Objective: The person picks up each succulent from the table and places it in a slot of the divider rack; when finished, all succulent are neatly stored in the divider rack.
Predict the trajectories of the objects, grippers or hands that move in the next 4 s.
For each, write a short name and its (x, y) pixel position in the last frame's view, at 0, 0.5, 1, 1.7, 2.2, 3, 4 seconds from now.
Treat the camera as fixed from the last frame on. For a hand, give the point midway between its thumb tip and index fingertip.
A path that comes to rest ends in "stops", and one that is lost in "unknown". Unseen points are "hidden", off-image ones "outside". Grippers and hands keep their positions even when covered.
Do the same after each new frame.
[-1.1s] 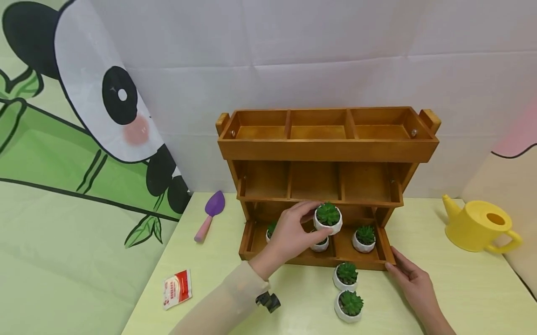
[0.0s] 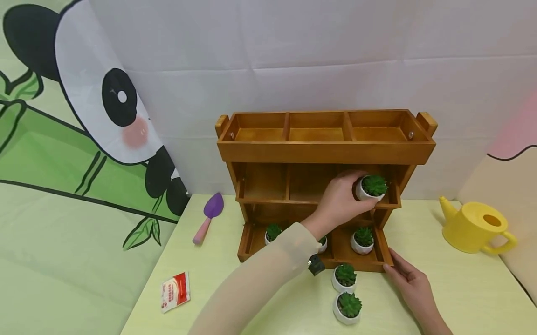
left hand: (365, 188) (372, 187) (371, 189) (367, 187) (363, 186) (341, 213) (326, 289)

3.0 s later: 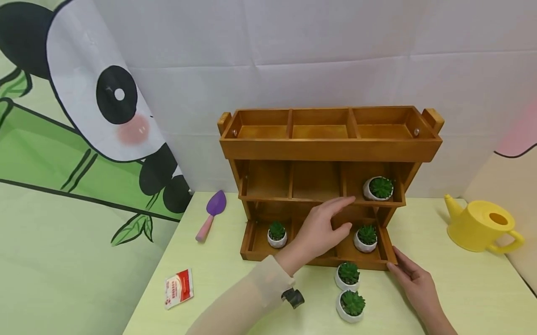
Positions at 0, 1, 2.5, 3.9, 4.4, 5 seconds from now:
succulent in white pot: (351, 305) (351, 305) hidden (346, 304) (336, 278) (328, 249)
left hand: (345, 211) (329, 287) unknown

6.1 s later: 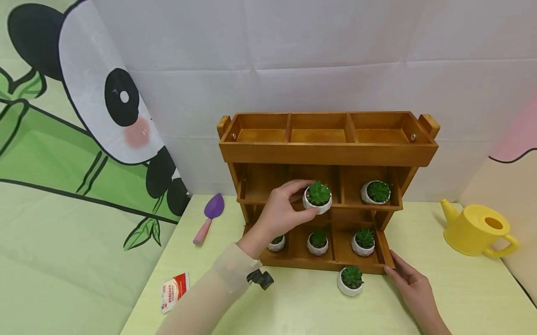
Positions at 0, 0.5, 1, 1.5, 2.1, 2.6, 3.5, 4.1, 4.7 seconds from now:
succulent in white pot: (317, 197) (320, 187) (322, 187) stops
left hand: (310, 198) (312, 188) (315, 186) (318, 188) (316, 186) (315, 187) (307, 191) (308, 226) (326, 267)

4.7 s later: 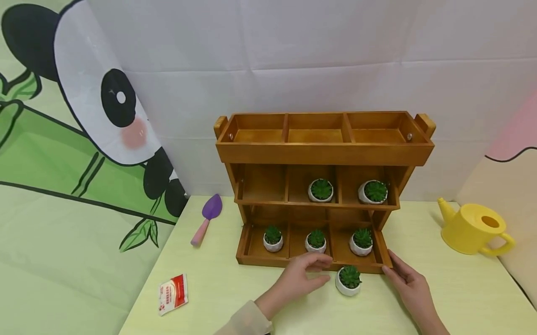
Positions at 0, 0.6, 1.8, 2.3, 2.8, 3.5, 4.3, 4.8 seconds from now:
succulent in white pot: (348, 280) (348, 280) (353, 283) (356, 284) (353, 286) (342, 283) (320, 265) (307, 251)
left hand: (324, 267) (329, 282) (344, 281) (348, 281) (346, 283) (336, 280) (313, 262) (300, 250)

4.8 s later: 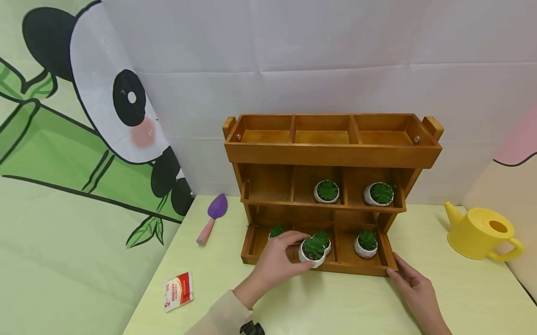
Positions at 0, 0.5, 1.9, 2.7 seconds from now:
succulent in white pot: (312, 251) (296, 229) (279, 185) (279, 187)
left hand: (305, 250) (288, 229) (272, 186) (272, 186)

